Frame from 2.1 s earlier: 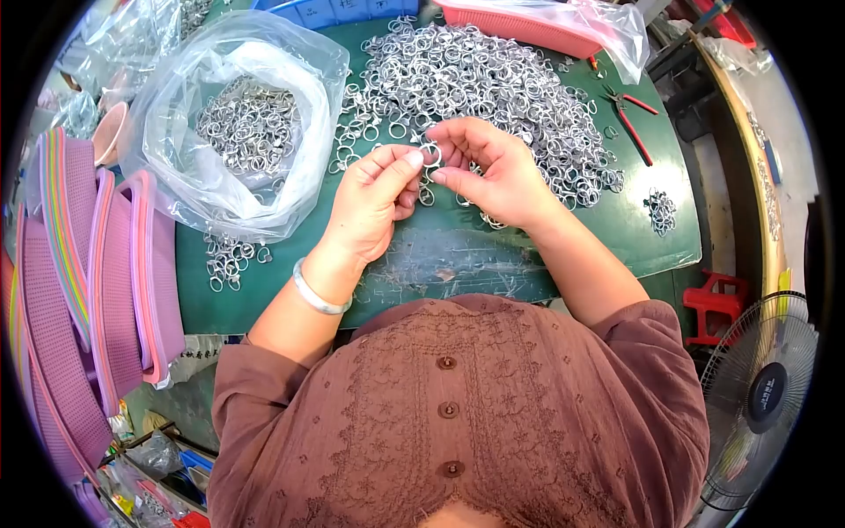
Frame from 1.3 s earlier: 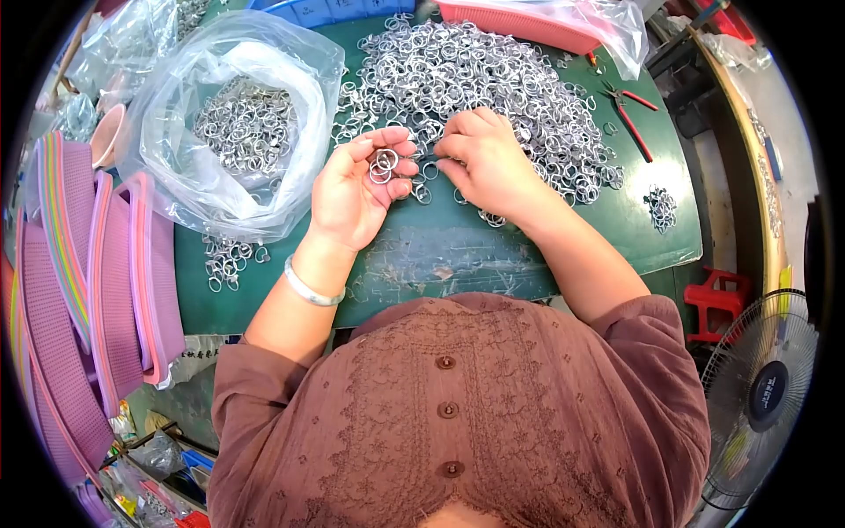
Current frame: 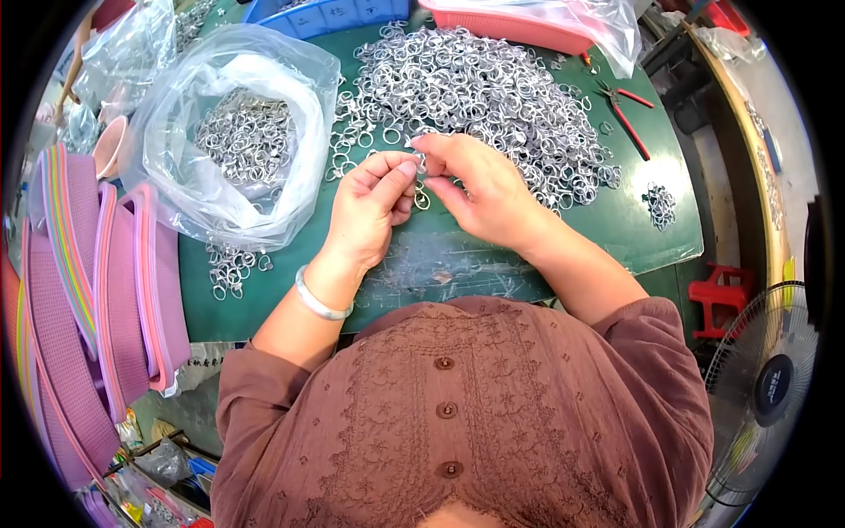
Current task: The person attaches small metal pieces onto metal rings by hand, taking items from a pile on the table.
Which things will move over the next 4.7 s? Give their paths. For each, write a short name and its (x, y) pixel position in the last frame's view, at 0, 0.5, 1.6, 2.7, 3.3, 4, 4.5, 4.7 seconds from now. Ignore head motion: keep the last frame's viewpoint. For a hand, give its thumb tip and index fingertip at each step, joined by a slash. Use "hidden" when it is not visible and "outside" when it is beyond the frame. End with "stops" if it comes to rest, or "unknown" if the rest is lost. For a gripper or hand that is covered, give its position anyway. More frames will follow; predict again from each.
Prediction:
silver metal ring: hidden hidden hidden (427, 170) (354, 212) hidden hidden hidden
handful of silver rings: (388, 194) (391, 193) (385, 179) hidden hidden (241, 263) hidden hidden
left hand: (412, 167)/(417, 161) (397, 154)/(415, 153) (374, 152)/(399, 151) (412, 169)/(419, 176) (348, 216)/(348, 218) (261, 247)/(253, 253) (419, 185)/(422, 170) (437, 163)/(440, 160)
right hand: (437, 182)/(423, 146) (457, 138)/(450, 116) (442, 154)/(440, 148) (432, 184)/(423, 160) (447, 157)/(439, 144) (435, 160)/(436, 157) (440, 141)/(431, 151) (451, 131)/(445, 142)

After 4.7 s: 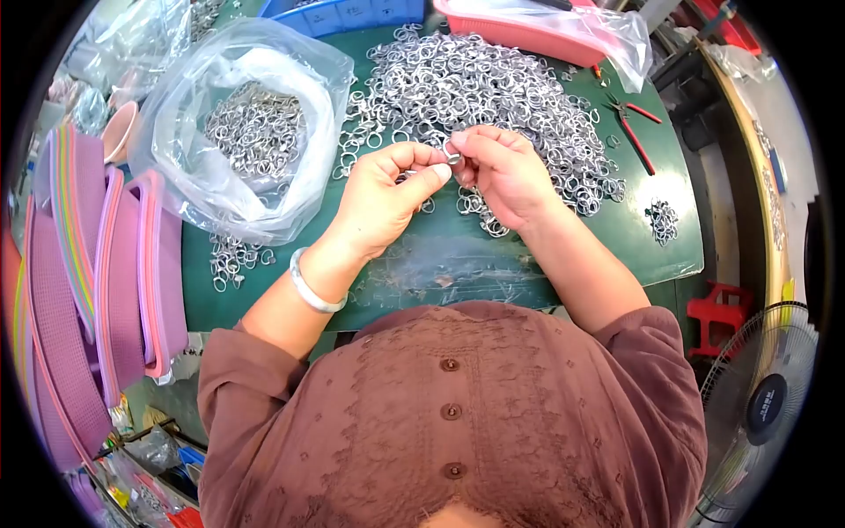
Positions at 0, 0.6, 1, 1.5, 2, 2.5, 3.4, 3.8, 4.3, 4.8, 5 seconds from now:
silver metal ring: (450, 153) (437, 154) (431, 152) (409, 150) hidden hidden hidden hidden hidden hidden hidden
silver metal ring: hidden hidden hidden hidden hidden (435, 154) (429, 158) (427, 161) (416, 157) (405, 153) (398, 159)
handful of silver rings: hidden hidden hidden (393, 181) (375, 165) (380, 171) (390, 182) (390, 179) (393, 186) (397, 194) (385, 199)
left hand: (445, 167)/(447, 164) (424, 155)/(430, 161) (414, 148)/(430, 160) (396, 144)/(418, 156) (364, 131)/(386, 134) (418, 160)/(422, 154) (429, 171)/(423, 164) (433, 171)/(420, 170) (443, 188)/(435, 179) (400, 163)/(412, 154) (382, 164)/(405, 158)
right hand: (460, 137)/(453, 147) (446, 167)/(435, 143) (446, 171)/(437, 140) (454, 157)/(448, 139) (437, 168)/(436, 167) (452, 145)/(446, 149) (444, 151)/(435, 153) (443, 156)/(435, 157) (444, 164)/(437, 159) (466, 135)/(462, 136) (467, 136)/(464, 137)

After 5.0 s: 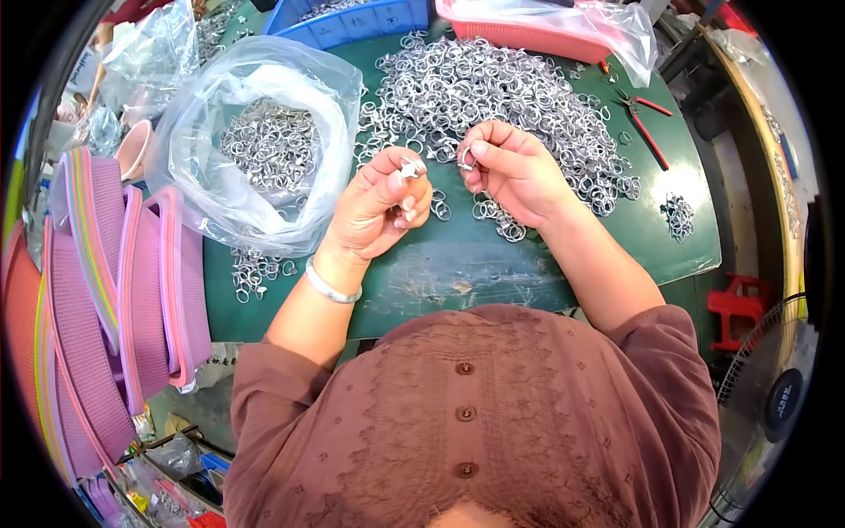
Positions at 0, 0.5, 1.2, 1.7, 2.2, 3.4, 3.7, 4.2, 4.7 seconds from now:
silver metal ring: (469, 157) (462, 155) (459, 160) (449, 178) (424, 164) hidden hidden hidden hidden
left hand: (395, 176)/(418, 169) (395, 169)/(412, 167) (417, 176)/(412, 173) (454, 191)/(441, 162) (408, 156)/(428, 165) (288, 129)/(287, 119) (411, 172)/(420, 180) (405, 170)/(428, 177) (423, 176)/(436, 180)
right hand: (478, 144)/(474, 144) (477, 145)/(470, 145) (468, 169)/(465, 130) (461, 180)/(449, 148) (459, 177)/(457, 126) (440, 192)/(439, 188) (452, 179)/(446, 169) (451, 187)/(451, 177) (446, 193)/(444, 177)

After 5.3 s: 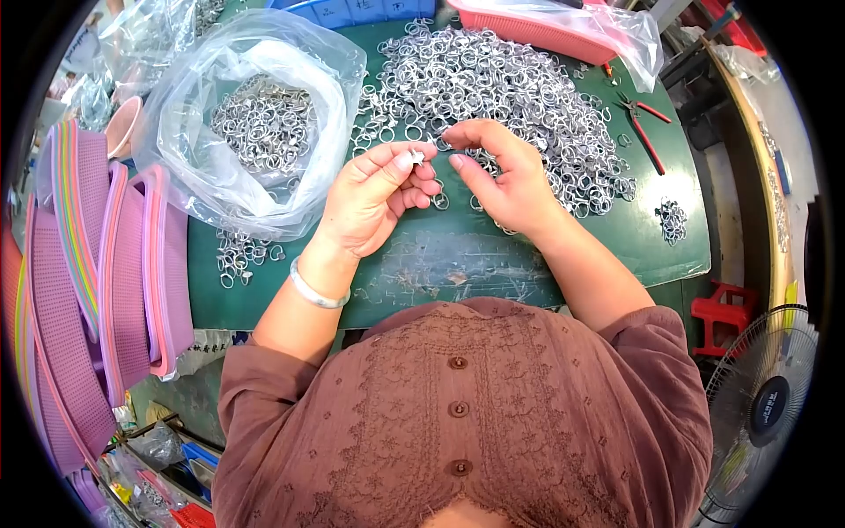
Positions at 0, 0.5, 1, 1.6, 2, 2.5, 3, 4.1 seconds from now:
silver metal ring: (416, 157) (411, 153) (406, 138) (381, 178) hidden hidden hidden hidden
silver metal ring: hidden hidden hidden hidden hidden (431, 168) (416, 159) hidden
left hand: (405, 155)/(429, 149) (400, 151)/(424, 149) (387, 141)/(408, 140) (384, 153)/(399, 146) (393, 153)/(406, 152) (403, 159)/(413, 152) (399, 151)/(416, 155) (402, 159)/(418, 157)
right hand: (459, 160)/(455, 138) (458, 162)/(449, 152) (458, 161)/(449, 152) (447, 189)/(443, 183) (443, 185)/(441, 177) (445, 177)/(448, 168) (452, 162)/(452, 153) (453, 185)/(446, 155)

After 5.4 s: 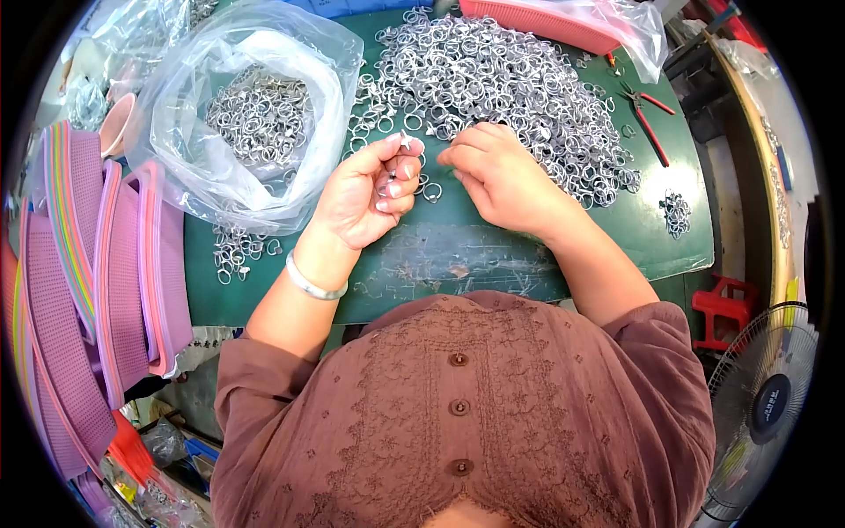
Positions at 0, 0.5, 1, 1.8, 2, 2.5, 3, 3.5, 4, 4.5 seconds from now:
silver metal ring: hidden (430, 192) (440, 164) (425, 151) (374, 129) hidden hidden hidden hidden hidden
handful of silver rings: (388, 185) (377, 162) (394, 192) (400, 189) (371, 156) (353, 154) (360, 162) hidden hidden hidden
left hand: (392, 135)/(413, 149) (360, 142)/(392, 123) (414, 158)/(425, 167) (413, 149)/(431, 144) (363, 131)/(383, 113) (344, 122)/(367, 122) (359, 128)/(378, 130) (405, 152)/(416, 154) (416, 147)/(421, 167) (409, 146)/(420, 156)
right hand: (462, 170)/(447, 164) (448, 198)/(439, 192) (448, 165)/(441, 160) (470, 140)/(461, 124) (453, 161)/(444, 152) (430, 154)/(430, 152) (431, 144)/(432, 137) (444, 152)/(437, 107) (440, 160)/(416, 116) (438, 157)/(412, 120)

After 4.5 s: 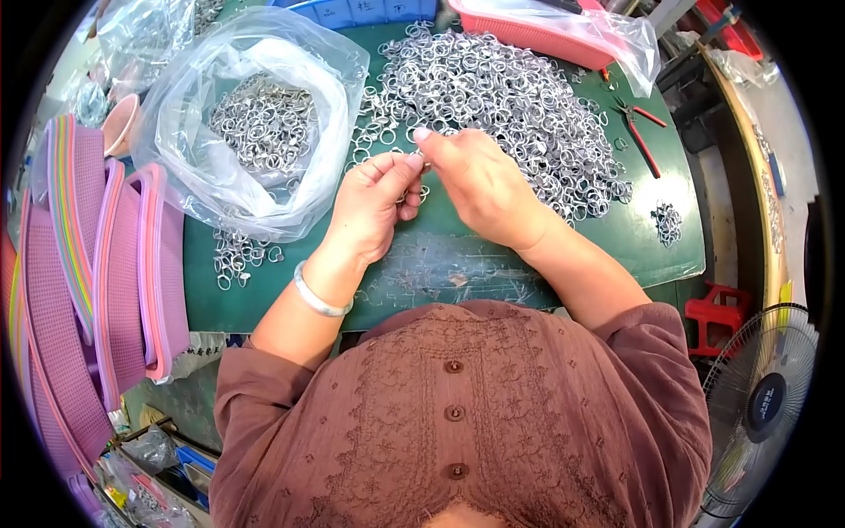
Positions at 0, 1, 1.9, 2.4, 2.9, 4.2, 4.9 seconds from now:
silver metal ring: hidden hidden (435, 154) (422, 160) (418, 153) hidden hidden
handful of silver rings: hidden (377, 159) hidden hidden hidden (385, 180) hidden
left hand: (414, 158)/(423, 168) (365, 150)/(385, 126) (426, 167)/(429, 173) (413, 157)/(423, 168) (408, 152)/(425, 153) (394, 151)/(403, 146) (426, 166)/(431, 165)
right hand: (443, 169)/(420, 133) (429, 160)/(426, 150) (450, 159)/(443, 124) (443, 174)/(428, 141) (464, 149)/(457, 111) (439, 139)/(427, 147) (435, 155)/(424, 163)

